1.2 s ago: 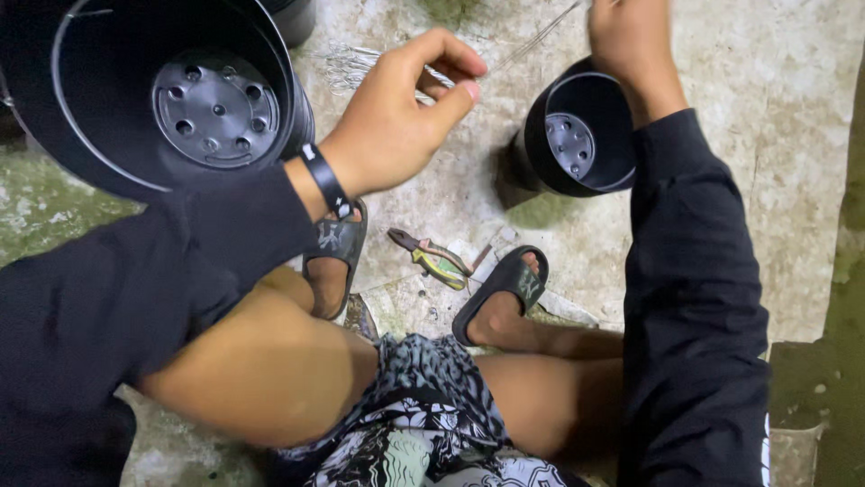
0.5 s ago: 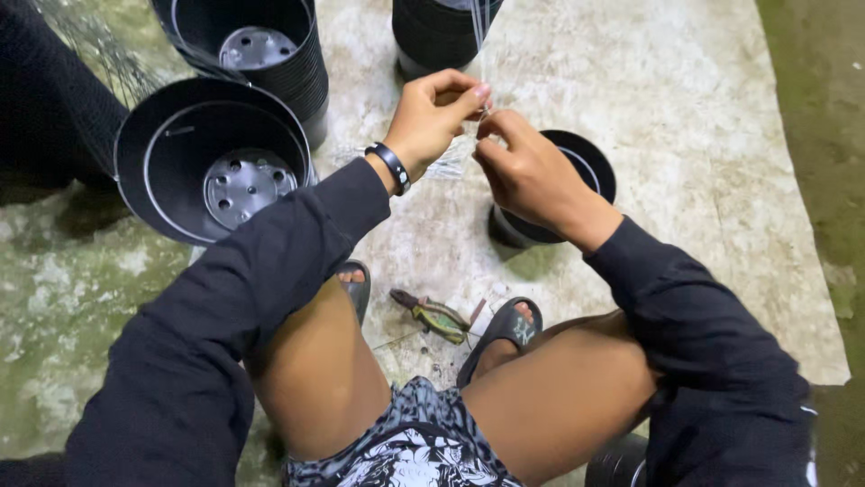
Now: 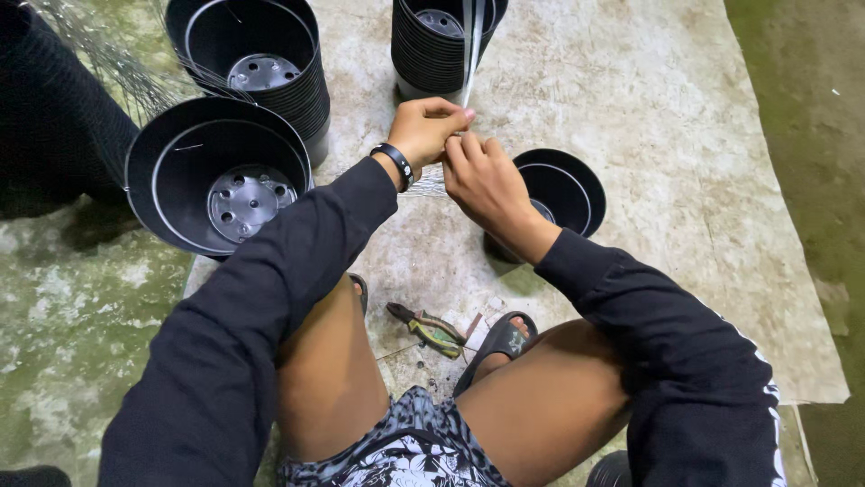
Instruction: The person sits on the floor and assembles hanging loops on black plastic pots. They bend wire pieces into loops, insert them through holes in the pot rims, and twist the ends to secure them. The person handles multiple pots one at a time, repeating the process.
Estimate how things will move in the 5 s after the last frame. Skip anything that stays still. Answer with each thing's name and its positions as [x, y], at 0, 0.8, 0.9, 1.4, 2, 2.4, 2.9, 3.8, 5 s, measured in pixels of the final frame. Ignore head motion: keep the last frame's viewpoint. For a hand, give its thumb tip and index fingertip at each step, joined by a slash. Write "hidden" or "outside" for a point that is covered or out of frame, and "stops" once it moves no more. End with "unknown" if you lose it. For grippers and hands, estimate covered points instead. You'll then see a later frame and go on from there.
thin silver wire strands: [469, 84] [420, 58] [423, 58] [413, 72] [410, 114] [421, 118] [421, 115] [426, 112] [451, 203]
left hand: [471, 113]/[466, 119] [434, 51]/[419, 65] [431, 42]/[418, 56] [392, 17]/[385, 29] [337, 1]/[333, 12] outside/[326, 4] outside/[328, 7] outside/[342, 8] [506, 171]/[496, 163]
right hand: [460, 172]/[466, 158] [446, 138]/[456, 130] [447, 126]/[462, 126] [460, 153]/[476, 161] [477, 227]/[489, 218] [496, 217]/[511, 223] [501, 243]/[507, 235] [511, 260]/[507, 233] [514, 172]/[516, 159]

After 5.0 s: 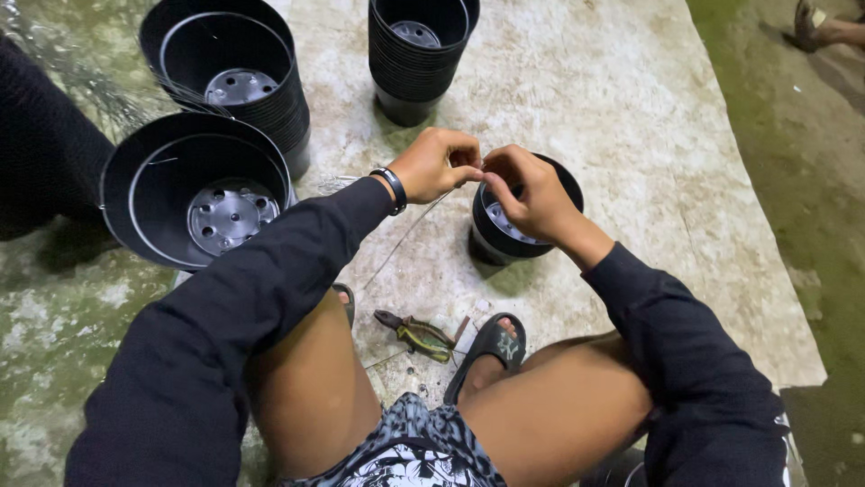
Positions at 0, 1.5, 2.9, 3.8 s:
thin silver wire strands: [428, 210] [464, 166] [391, 275] [390, 273]
pliers with yellow-green handles: [408, 334] [408, 334] [409, 292] [407, 293]
left hand: [482, 176]/[471, 169] [462, 166]/[454, 164] [398, 267]/[393, 268] [399, 270]/[394, 271]
right hand: [488, 177]/[490, 164] [412, 284]/[420, 266] [406, 305]/[399, 294] [395, 307]/[396, 300]

